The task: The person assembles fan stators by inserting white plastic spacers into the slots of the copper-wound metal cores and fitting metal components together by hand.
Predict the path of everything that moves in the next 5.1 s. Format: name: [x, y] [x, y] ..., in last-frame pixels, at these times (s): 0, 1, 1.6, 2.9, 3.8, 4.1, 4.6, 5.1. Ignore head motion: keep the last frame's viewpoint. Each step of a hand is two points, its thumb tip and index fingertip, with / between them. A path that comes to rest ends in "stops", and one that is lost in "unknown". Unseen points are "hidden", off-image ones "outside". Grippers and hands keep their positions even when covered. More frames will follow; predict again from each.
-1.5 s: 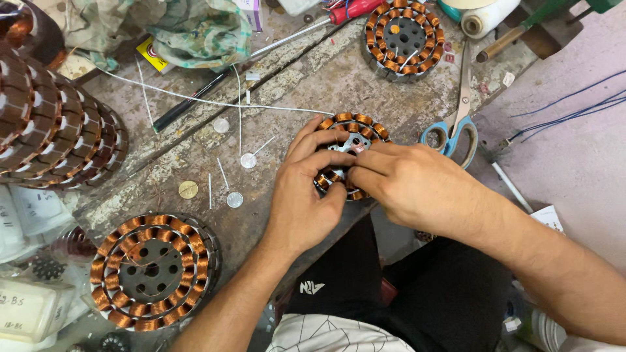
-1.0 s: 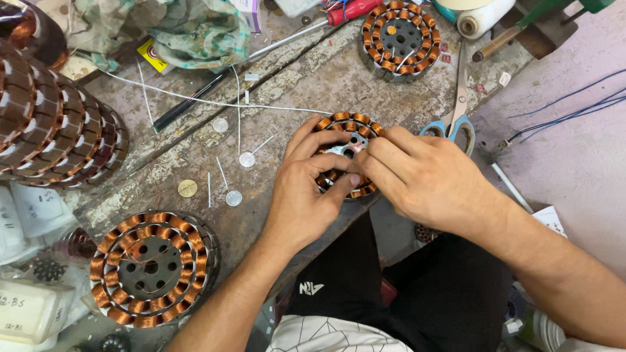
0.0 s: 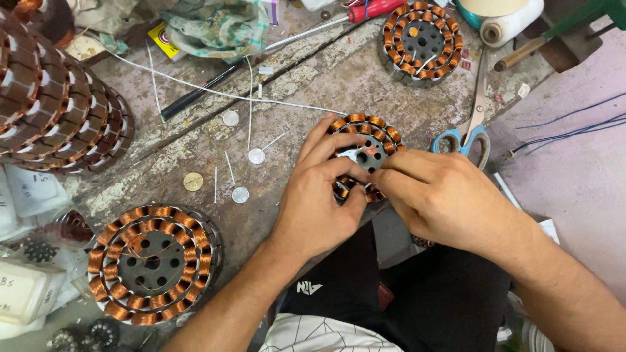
copper-wound fan stator: [363, 158] [361, 158] [362, 158] [362, 158] [363, 156] [362, 161] [376, 153] [370, 154]
left hand: [358, 188]/[365, 183] [361, 185]/[363, 180] [362, 189]/[366, 182] [362, 188]/[364, 182] [362, 188]/[366, 181] [383, 215]/[383, 131] [352, 184]/[351, 108] [352, 178]/[338, 111]
right hand: [393, 197]/[385, 185] [386, 199]/[371, 182] [397, 197]/[375, 181] [389, 192]/[383, 174] [392, 184]/[383, 175] [434, 176]/[459, 166] [358, 214]/[382, 202] [353, 210]/[365, 203]

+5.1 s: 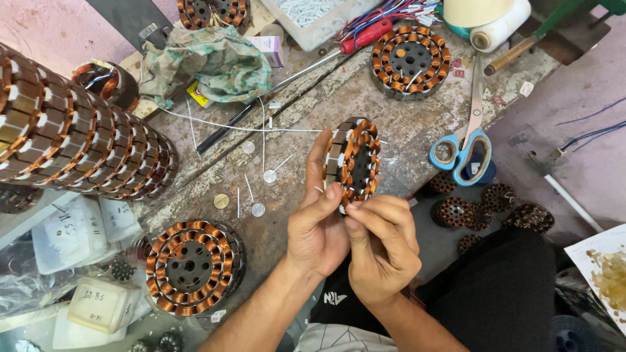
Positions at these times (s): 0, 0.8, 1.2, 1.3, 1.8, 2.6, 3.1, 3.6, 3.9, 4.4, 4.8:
left hand: [330, 184]/[329, 132] [366, 215]/[357, 169] [355, 206]/[354, 197] [356, 202]/[352, 195] [353, 196]/[351, 192] [349, 193]/[351, 186] [352, 192]/[353, 185] [348, 192]/[349, 183] [348, 192]/[350, 183] [349, 197]/[352, 188] [349, 198]/[351, 190]
right hand: [346, 213]/[352, 206] [390, 212]/[367, 198] [374, 202]/[365, 192] [375, 204]/[362, 192] [375, 205]/[361, 193] [377, 193]/[365, 174] [369, 186]/[370, 177] [367, 186]/[370, 175] [362, 187]/[367, 178] [370, 196]/[375, 185] [371, 198]/[376, 186]

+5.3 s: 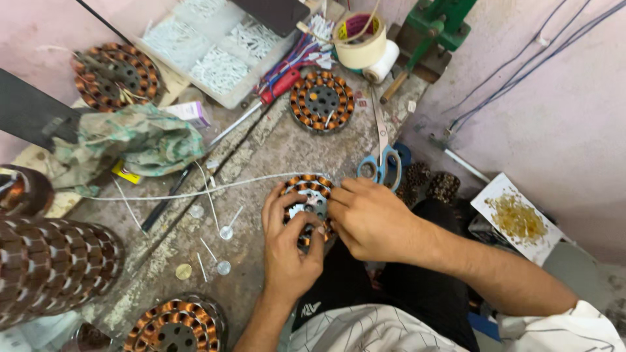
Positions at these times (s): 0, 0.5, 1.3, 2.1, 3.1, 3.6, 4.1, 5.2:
copper-wound fan stator: [308, 208] [309, 210] [305, 205] [304, 202] [314, 89] [317, 87] [325, 93] [325, 93]
copper-wound fan stator: [173, 343] [173, 343] [173, 343] [173, 343] [173, 343] [173, 343] [186, 330] [322, 208]
left hand: [317, 230]/[317, 224] [317, 230]/[319, 222] [330, 223]/[329, 221] [329, 226]/[327, 215] [277, 220]/[264, 206] [294, 222]/[278, 208] [179, 325]/[165, 295] [336, 235]/[295, 190]
right hand: [338, 231]/[341, 222] [355, 207]/[360, 204] [346, 236]/[350, 229] [348, 228]/[351, 199] [313, 126]/[315, 52] [320, 125]/[309, 49] [395, 221]/[420, 174] [347, 238]/[349, 192]

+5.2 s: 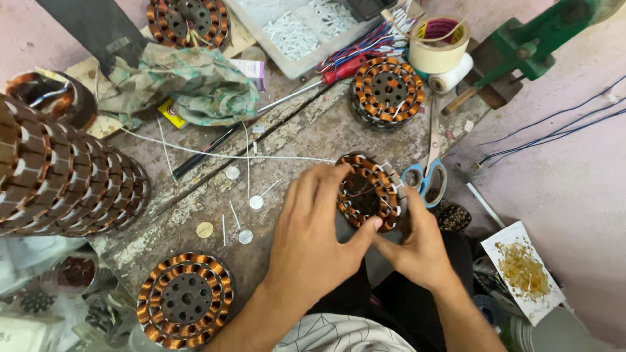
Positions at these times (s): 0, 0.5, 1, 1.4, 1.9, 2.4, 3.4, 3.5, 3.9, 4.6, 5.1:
copper-wound fan stator: [371, 192] [363, 177] [357, 177] [359, 172] [357, 164] [340, 176] [368, 194] [364, 197] [359, 196] [386, 194] [390, 212]
left hand: [372, 224]/[344, 168] [366, 201]/[351, 179] [347, 204]/[344, 191] [335, 191]/[335, 187] [343, 185]/[337, 182] [347, 193]/[344, 187] [385, 225]/[373, 187] [380, 229]/[357, 175] [351, 205]/[341, 175] [350, 215]/[349, 210] [355, 224]/[351, 221]
right hand: [368, 233]/[382, 188] [369, 235]/[393, 194] [357, 237]/[372, 196] [370, 242]/[388, 186] [366, 233]/[355, 196] [365, 217]/[363, 203] [365, 225]/[369, 194] [363, 233]/[371, 194] [385, 225]/[394, 204] [362, 260]/[392, 199] [361, 266]/[397, 204]

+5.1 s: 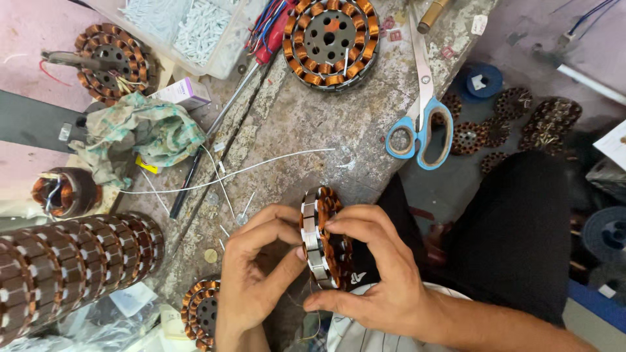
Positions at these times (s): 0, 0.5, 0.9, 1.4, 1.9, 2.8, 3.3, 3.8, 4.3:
copper-wound fan stator: [325, 240] [320, 240] [291, 275] [263, 301] [280, 278] [286, 266] [284, 267] [285, 266] [288, 262]
left hand: [303, 254]/[297, 253] [236, 260]/[236, 260] [231, 302]/[237, 295] [225, 302]/[222, 282] [279, 273]/[264, 244] [275, 255]/[271, 258] [278, 262]/[276, 268] [280, 258]/[277, 267] [286, 250]/[283, 254]
right hand: [310, 309]/[333, 224] [320, 291]/[336, 217] [300, 302]/[278, 257] [269, 289]/[255, 289] [264, 274]/[262, 265] [299, 243]/[305, 238] [303, 256]/[312, 235] [305, 262]/[314, 235] [300, 246]/[305, 231]

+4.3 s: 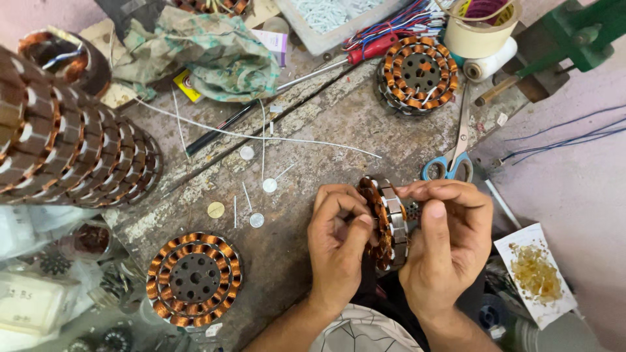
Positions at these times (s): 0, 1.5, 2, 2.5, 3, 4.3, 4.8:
copper-wound fan stator: [383, 223] [407, 222] [414, 223] [404, 223] [401, 223] [396, 227] [405, 229]
left hand: [366, 217]/[364, 218] [375, 221]/[366, 211] [389, 224]/[366, 186] [372, 228]/[356, 199] [368, 230]/[357, 220] [395, 247]/[370, 205] [404, 260]/[382, 212]
right hand: [435, 206]/[435, 199] [425, 220]/[430, 209] [430, 224]/[436, 208] [420, 227]/[428, 207] [425, 226]/[433, 210] [471, 215]/[487, 215] [417, 252]/[415, 245]

